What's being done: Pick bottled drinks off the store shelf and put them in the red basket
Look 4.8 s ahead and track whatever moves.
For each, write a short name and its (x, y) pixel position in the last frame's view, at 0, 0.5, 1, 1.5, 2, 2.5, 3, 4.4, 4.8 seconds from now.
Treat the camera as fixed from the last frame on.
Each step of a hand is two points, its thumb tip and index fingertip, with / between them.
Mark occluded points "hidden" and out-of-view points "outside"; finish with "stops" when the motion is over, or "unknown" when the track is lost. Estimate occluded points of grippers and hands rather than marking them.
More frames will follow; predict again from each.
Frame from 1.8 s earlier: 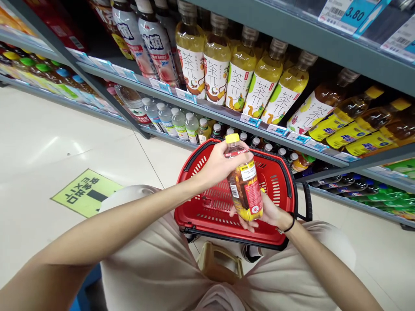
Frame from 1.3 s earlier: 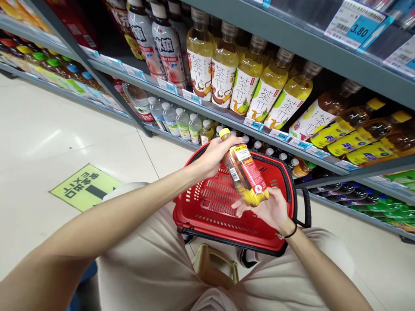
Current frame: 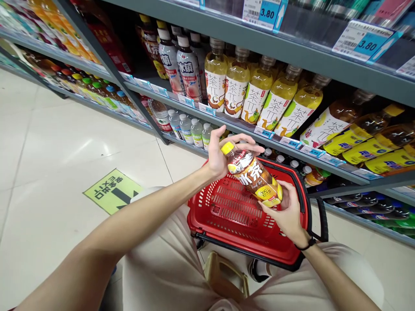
iced tea bottle with yellow cap: (253, 176) (252, 172) (252, 175) (253, 179) (257, 179) (258, 177) (262, 176) (250, 178) (251, 178)
left hand: (227, 124)/(253, 142) (228, 122)/(247, 144) (233, 127)/(251, 146) (237, 130)/(253, 151) (243, 136)/(263, 151) (256, 151)/(258, 143) (259, 147)/(258, 144) (234, 126)/(261, 151) (236, 126)/(264, 145)
right hand: (260, 204)/(276, 184) (264, 203)/(272, 183) (277, 195)/(260, 197) (275, 192)/(256, 212) (274, 191)/(254, 211) (282, 191)/(254, 213) (286, 190)/(254, 220) (252, 213)/(254, 194) (260, 214)/(255, 201)

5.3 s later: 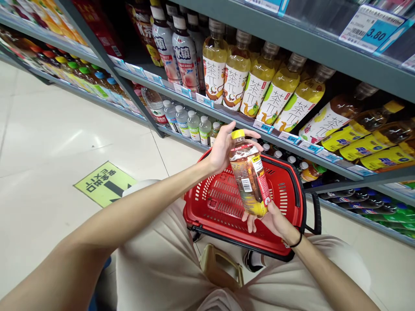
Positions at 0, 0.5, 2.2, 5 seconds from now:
iced tea bottle with yellow cap: (250, 175) (261, 173) (261, 196) (271, 198)
left hand: (237, 119)/(260, 139) (251, 138)/(259, 139) (261, 199)/(258, 188) (170, 61)/(161, 53)
right hand: (269, 203)/(246, 211) (283, 186)/(256, 211) unknown

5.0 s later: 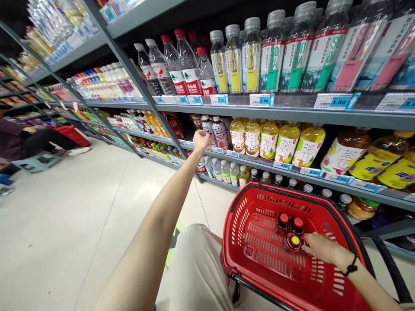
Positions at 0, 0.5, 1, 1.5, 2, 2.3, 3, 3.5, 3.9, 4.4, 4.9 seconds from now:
peach drink bottle with white cap: (208, 131) (207, 131) (218, 160) (281, 204) (280, 210) (278, 210) (278, 211) (278, 212) (278, 211) (275, 205) (280, 198)
left hand: (211, 136)/(206, 132) (213, 132)/(202, 123) (218, 147)/(224, 153) (276, 179)/(289, 184) (284, 193)/(289, 190) (283, 195)/(284, 186) (283, 193)/(284, 185) (283, 193)/(285, 185) (282, 193)/(283, 186) (274, 182)/(278, 178) (262, 174)/(273, 174)
right hand: (305, 245)/(306, 247) (304, 241)/(303, 244) (283, 225)/(282, 233) (302, 217)/(283, 220) (291, 229)/(277, 222) (288, 231)/(277, 223) (287, 231)/(276, 227) (287, 231)/(275, 228) (287, 230)/(277, 231) (291, 229)/(281, 237) (304, 217)/(282, 228)

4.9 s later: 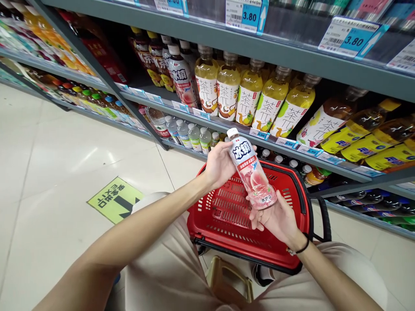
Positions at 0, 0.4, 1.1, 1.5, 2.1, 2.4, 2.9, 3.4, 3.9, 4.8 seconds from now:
peach drink bottle with white cap: (252, 171) (262, 172) (262, 171) (247, 174) (251, 176) (249, 177) (245, 180) (248, 180) (252, 176) (252, 175)
left hand: (234, 141)/(247, 143) (245, 147)/(249, 145) (244, 143)/(250, 145) (234, 136)/(248, 140) (236, 140)/(247, 144) (237, 142)/(246, 145) (238, 145)/(243, 151) (238, 147)/(248, 148) (245, 148)/(249, 143) (250, 157)/(250, 143)
right hand: (274, 190)/(249, 202) (280, 191)/(259, 210) (288, 186)/(258, 206) (266, 199)/(258, 191) (257, 207)/(269, 183) (257, 207)/(267, 185) (258, 210)/(262, 193) (272, 201)/(250, 205) (272, 198)/(256, 199) (278, 195)/(252, 208)

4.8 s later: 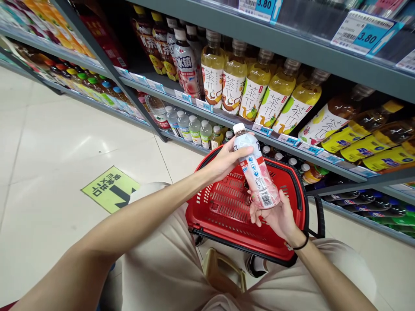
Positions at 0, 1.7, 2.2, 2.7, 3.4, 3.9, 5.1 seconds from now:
peach drink bottle with white cap: (255, 168) (253, 175) (265, 173) (254, 172) (261, 173) (258, 167) hidden
left hand: (255, 150)/(255, 137) (251, 142)/(255, 141) (257, 149)/(257, 149) (249, 138)/(253, 138) (251, 141)/(258, 145) (252, 149)/(247, 152) unknown
right hand: (279, 189)/(253, 200) (274, 197)/(253, 199) (288, 186)/(259, 201) (259, 204)/(270, 192) (268, 196)/(285, 182) (264, 196)/(265, 179) (281, 203)/(279, 198)

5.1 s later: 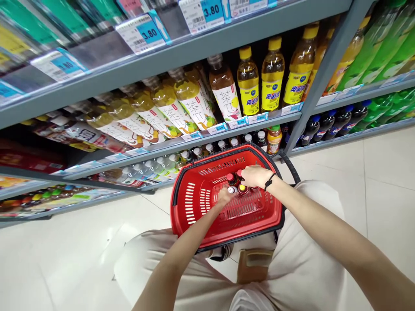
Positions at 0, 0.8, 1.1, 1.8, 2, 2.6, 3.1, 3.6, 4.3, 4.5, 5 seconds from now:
peach drink bottle with white cap: (91, 134) (91, 134) (88, 136) (44, 154) (121, 169) (204, 187) (208, 191) stops
right hand: (243, 182)/(244, 179) (240, 190)/(243, 189) (239, 189)/(243, 189) (236, 187)/(238, 186) (226, 186)/(229, 188) (218, 189)/(204, 211) (216, 190)/(209, 213) (216, 191)/(210, 215) (215, 193)/(206, 211) stops

